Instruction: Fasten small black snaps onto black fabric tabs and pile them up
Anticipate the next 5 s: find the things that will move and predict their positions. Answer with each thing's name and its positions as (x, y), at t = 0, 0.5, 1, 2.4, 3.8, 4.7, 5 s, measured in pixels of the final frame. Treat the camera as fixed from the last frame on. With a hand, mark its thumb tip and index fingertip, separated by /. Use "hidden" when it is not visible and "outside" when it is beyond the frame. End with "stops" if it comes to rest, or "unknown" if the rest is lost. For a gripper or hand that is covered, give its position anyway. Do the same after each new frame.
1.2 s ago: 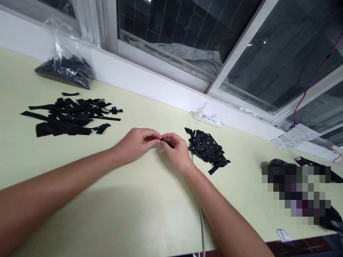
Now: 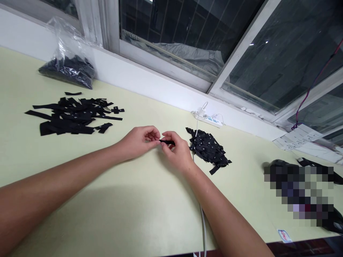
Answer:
black fabric tab: (167, 142) (168, 142) (167, 142) (179, 135) (174, 138) (171, 132) (163, 122)
left hand: (161, 142)/(159, 141) (162, 142)/(159, 140) (160, 142)/(161, 140) (169, 144)/(169, 149) (166, 138)/(168, 138) (162, 131)/(165, 134) (153, 121)/(157, 124)
right hand: (163, 144)/(161, 136) (164, 143)/(162, 136) (164, 142)/(165, 137) (180, 135)/(179, 132) (170, 139)/(170, 135) (169, 139)/(170, 132) (159, 143)/(156, 142)

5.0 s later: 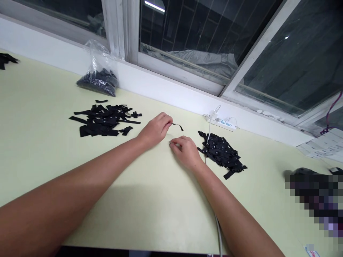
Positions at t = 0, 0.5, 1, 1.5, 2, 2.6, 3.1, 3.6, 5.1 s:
black fabric tab: (177, 125) (179, 129) (183, 137) (185, 146) (183, 145) (184, 143) (188, 139) (190, 137) hidden
left hand: (169, 124)/(172, 126) (171, 128)/(173, 130) (176, 135)/(178, 137) (181, 141)/(183, 144) (181, 141)/(183, 143) (180, 142)/(179, 145) (184, 142)/(183, 141) (185, 143)/(184, 140) (152, 115)/(151, 118)
right hand: (173, 145)/(170, 144) (175, 147)/(175, 149) (194, 134)/(194, 132) (186, 141)/(186, 141) (186, 143)/(185, 141) (183, 144)/(183, 140) (186, 139)/(186, 137) (196, 132)/(195, 133) (207, 135)/(207, 132)

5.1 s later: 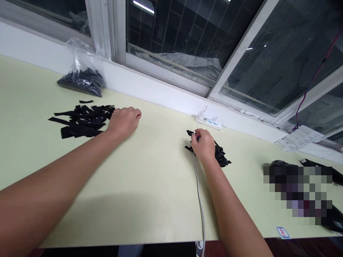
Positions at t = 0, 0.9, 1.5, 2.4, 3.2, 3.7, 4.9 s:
left hand: (141, 116)/(140, 119) (168, 133)/(166, 126) (172, 137)/(172, 142) (173, 140)/(172, 143) (170, 144)/(171, 149) (171, 143)/(171, 149) unknown
right hand: (195, 134)/(195, 132) (171, 140)/(172, 141) (173, 142)/(171, 141) (174, 140)/(172, 139) (173, 144)/(167, 143) (174, 143)/(168, 143) (173, 142)/(170, 138)

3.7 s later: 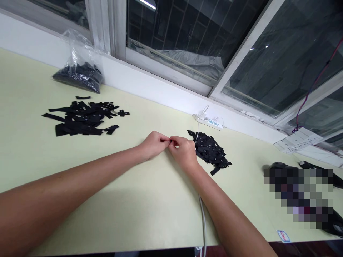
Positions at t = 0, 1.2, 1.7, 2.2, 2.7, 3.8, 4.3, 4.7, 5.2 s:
black fabric tab: (170, 140) (171, 140) (171, 139) (172, 140) (171, 141) (168, 137) (168, 138) (160, 144) (162, 146)
right hand: (174, 143)/(168, 142) (173, 142)/(170, 138) (173, 141)/(170, 137) (177, 139)/(175, 136) (172, 140)/(171, 140) (175, 142)/(177, 143) (175, 141)/(178, 137) (173, 142)/(176, 138) (173, 142)/(175, 139)

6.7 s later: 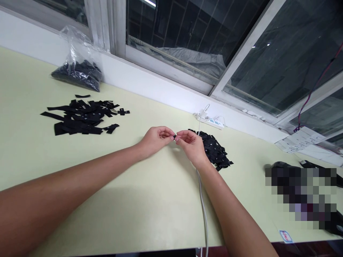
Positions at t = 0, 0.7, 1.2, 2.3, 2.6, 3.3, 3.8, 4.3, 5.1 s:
right hand: (175, 138)/(177, 135) (177, 141)/(177, 137) (176, 141)/(176, 134) (175, 141)/(176, 136) (177, 139)/(179, 135) (174, 139)/(179, 134) (175, 138)/(179, 131) (174, 138)/(178, 132) (181, 134)/(182, 131)

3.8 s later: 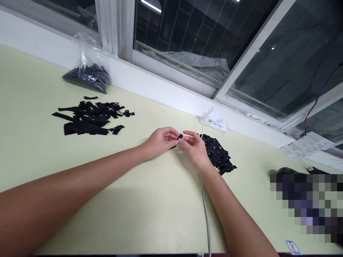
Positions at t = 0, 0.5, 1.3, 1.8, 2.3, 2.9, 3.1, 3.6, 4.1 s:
black fabric tab: (178, 139) (176, 140) (178, 136) (175, 137) (174, 137) (175, 138) (175, 138) (174, 145) (175, 143)
left hand: (181, 142)/(179, 137) (179, 141)/(176, 137) (177, 138)/(176, 138) (173, 138)/(175, 139) (173, 138)/(175, 139) (174, 139)/(176, 140) (173, 139)/(175, 140) (176, 145)/(179, 150) (175, 143)/(177, 146)
right hand: (179, 140)/(183, 133) (178, 140)/(182, 134) (185, 136)/(186, 133) (185, 145)/(182, 143) (180, 145)/(179, 146) (181, 144)/(181, 145) (182, 146)/(179, 145) (179, 142)/(179, 142) (178, 144)/(177, 144)

